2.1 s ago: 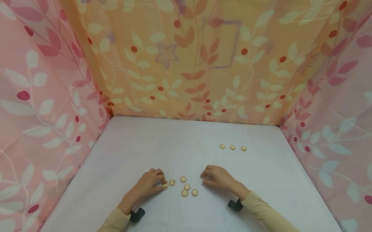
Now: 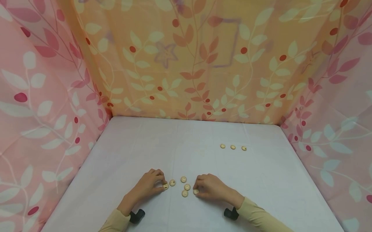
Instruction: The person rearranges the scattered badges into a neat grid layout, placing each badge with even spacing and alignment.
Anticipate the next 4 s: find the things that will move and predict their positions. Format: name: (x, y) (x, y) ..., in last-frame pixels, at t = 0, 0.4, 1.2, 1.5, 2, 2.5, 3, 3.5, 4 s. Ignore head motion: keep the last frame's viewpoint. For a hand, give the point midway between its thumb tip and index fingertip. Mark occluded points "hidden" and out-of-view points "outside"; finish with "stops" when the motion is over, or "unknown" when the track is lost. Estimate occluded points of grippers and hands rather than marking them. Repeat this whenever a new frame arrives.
round yellow badge: (196, 192) (197, 189) (206, 178) (209, 174) (213, 168) (217, 163) (222, 158) (224, 155) (224, 154)
right hand: (194, 194) (196, 191) (204, 180) (208, 175) (212, 170) (216, 165) (221, 160) (223, 156) (223, 155)

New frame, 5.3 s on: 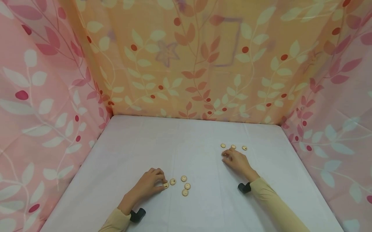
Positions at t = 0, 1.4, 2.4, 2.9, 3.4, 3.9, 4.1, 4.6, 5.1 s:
round yellow badge: (187, 186) (187, 186) (187, 186) (187, 186) (187, 186) (188, 186) (189, 186) (191, 186) (195, 184)
right hand: (222, 158) (203, 170) (191, 182) (187, 186) (187, 188) (187, 188) (188, 188) (190, 188) (195, 186)

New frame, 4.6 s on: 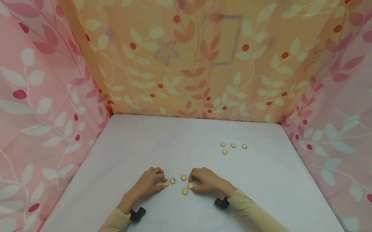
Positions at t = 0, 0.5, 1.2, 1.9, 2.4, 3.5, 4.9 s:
round yellow badge: (191, 185) (195, 183) (201, 180) (207, 174) (211, 171) (219, 165) (232, 154)
right hand: (190, 187) (195, 185) (200, 181) (207, 176) (210, 172) (219, 167) (233, 157)

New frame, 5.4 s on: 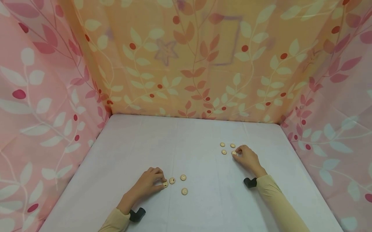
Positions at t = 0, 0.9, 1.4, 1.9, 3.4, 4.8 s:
right hand: (235, 154) (236, 154) (236, 155) (235, 156) (212, 165) (188, 187)

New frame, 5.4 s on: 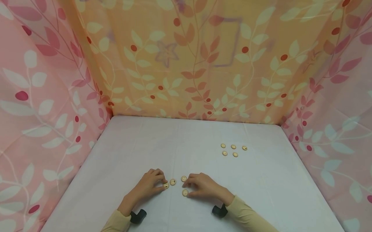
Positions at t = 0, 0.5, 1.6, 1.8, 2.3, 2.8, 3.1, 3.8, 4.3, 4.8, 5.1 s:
round yellow badge: (185, 193) (185, 193) (192, 189) (196, 187) (204, 181) (212, 175) (216, 173) (228, 166) (236, 162) (242, 159) (245, 157)
right hand: (184, 193) (184, 195) (192, 192) (195, 189) (203, 183) (212, 178) (216, 175) (228, 168) (236, 164) (244, 160) (247, 158)

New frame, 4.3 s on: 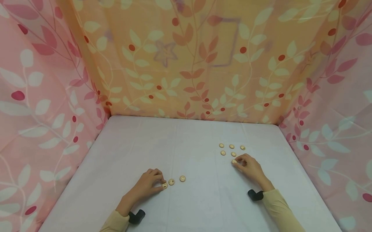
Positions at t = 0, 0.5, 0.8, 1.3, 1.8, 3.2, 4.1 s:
round yellow badge: (234, 162) (241, 158) (244, 157) (245, 155) (244, 155) hidden (244, 156)
right hand: (235, 163) (242, 160) (245, 158) (246, 156) (245, 156) (235, 158) (222, 160)

